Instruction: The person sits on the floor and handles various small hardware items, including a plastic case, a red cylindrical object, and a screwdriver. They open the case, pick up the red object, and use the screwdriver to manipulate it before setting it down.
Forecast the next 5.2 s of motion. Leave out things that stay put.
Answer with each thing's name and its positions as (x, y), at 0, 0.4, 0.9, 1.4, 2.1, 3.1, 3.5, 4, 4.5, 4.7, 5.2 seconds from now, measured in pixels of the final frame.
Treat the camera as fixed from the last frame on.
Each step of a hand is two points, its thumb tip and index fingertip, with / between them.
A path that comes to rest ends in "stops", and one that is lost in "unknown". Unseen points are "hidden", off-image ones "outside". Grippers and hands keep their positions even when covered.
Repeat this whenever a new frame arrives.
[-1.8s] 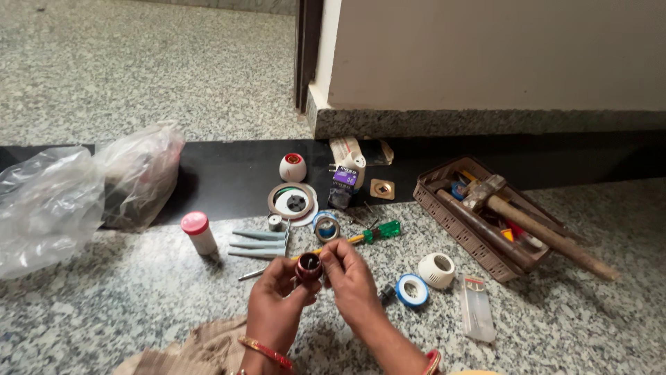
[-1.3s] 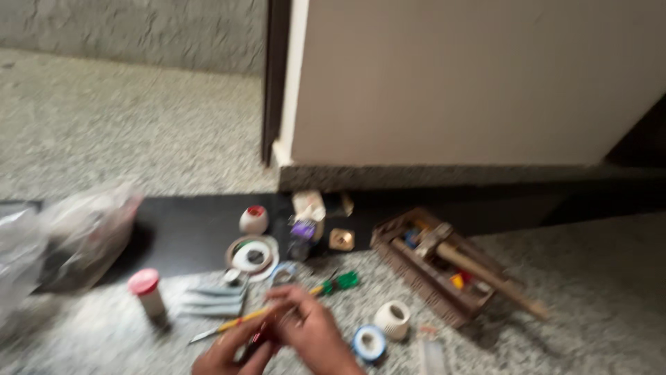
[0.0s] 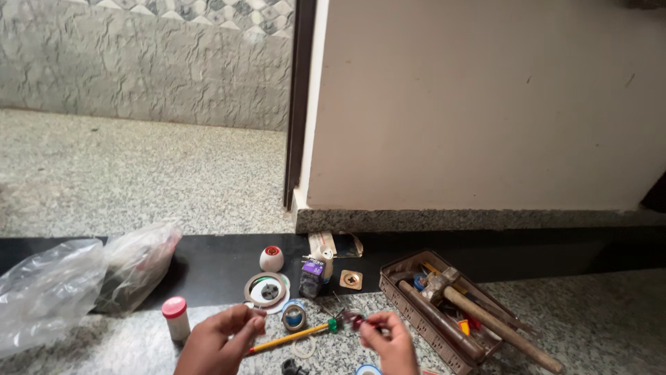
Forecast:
dark red cylindrical bulb holder: (356, 321) (332, 338) (301, 361) outside stops
purple Maxo carton: (311, 277) (311, 277) (311, 277) (312, 275) (278, 361) (271, 365) (274, 366) (278, 370) (270, 365) (267, 363) (262, 358)
left hand: (260, 317)/(260, 320) (254, 336)/(253, 337) (245, 314)/(249, 318) (243, 318)/(246, 317) outside/(273, 339) outside/(271, 340) outside/(276, 331) outside/(279, 346) outside/(265, 343) outside/(265, 346) outside/(263, 336)
right hand: (364, 330)/(369, 325) (290, 351)/(296, 337) (304, 281)/(313, 264) (305, 279)/(323, 262) (283, 345)/(286, 337) (280, 363)/(285, 340) (282, 365)/(283, 344) (283, 370)/(283, 353) (300, 349)/(289, 335) (303, 345)/(297, 328) (286, 365)/(274, 354)

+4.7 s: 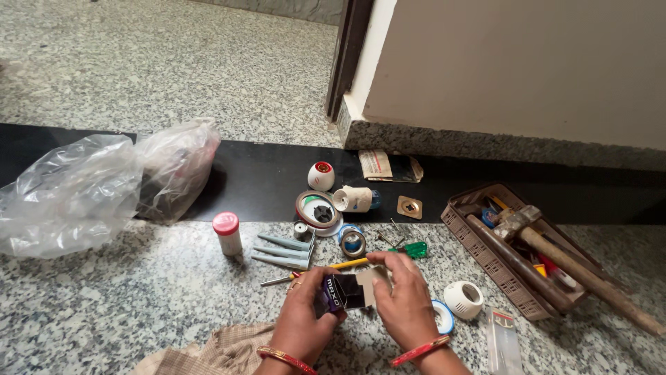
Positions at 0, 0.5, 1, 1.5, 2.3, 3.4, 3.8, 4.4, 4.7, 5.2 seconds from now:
purple Maxo carton: (337, 293) (333, 287) (337, 294) (335, 292) (347, 286) (339, 284) (337, 279) (339, 264) (338, 267) (330, 284)
left hand: (339, 316)/(335, 275) (339, 310)/(332, 265) (336, 316)/(335, 265) (334, 314)/(337, 269) (330, 301)/(337, 256) (328, 301)/(341, 256) (321, 298)/(347, 254) (325, 299)/(355, 255) (322, 297)/(352, 256) (314, 305)/(337, 242)
right hand: (381, 279)/(373, 260) (366, 299)/(352, 287) (358, 282)/(353, 276) (349, 301)/(358, 288) (366, 279)/(359, 281) (376, 267)/(368, 268) (369, 274)/(364, 266) (369, 275)/(368, 266) (368, 276)/(368, 266) (362, 283)/(360, 272)

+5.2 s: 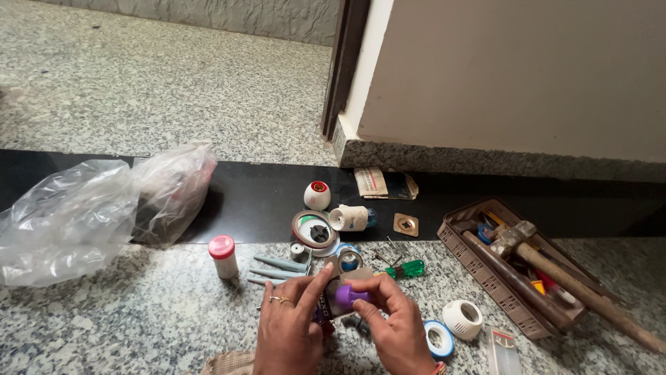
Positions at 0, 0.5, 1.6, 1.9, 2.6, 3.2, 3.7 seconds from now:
purple Maxo carton: (323, 304) (310, 301) (322, 304) (323, 305) (334, 302) (346, 301) (346, 294)
left hand: (308, 326)/(329, 261) (300, 324)/(312, 267) (312, 323)/(323, 266) (315, 321)/(327, 266) (326, 322)/(327, 266) (354, 325)/(340, 274) (350, 326)/(338, 267)
right hand: (355, 302)/(353, 291) (368, 294)/(364, 284) (349, 298)/(356, 280) (347, 293)/(357, 284) (342, 299)/(338, 292) (360, 284)/(395, 253) (352, 291)/(350, 268)

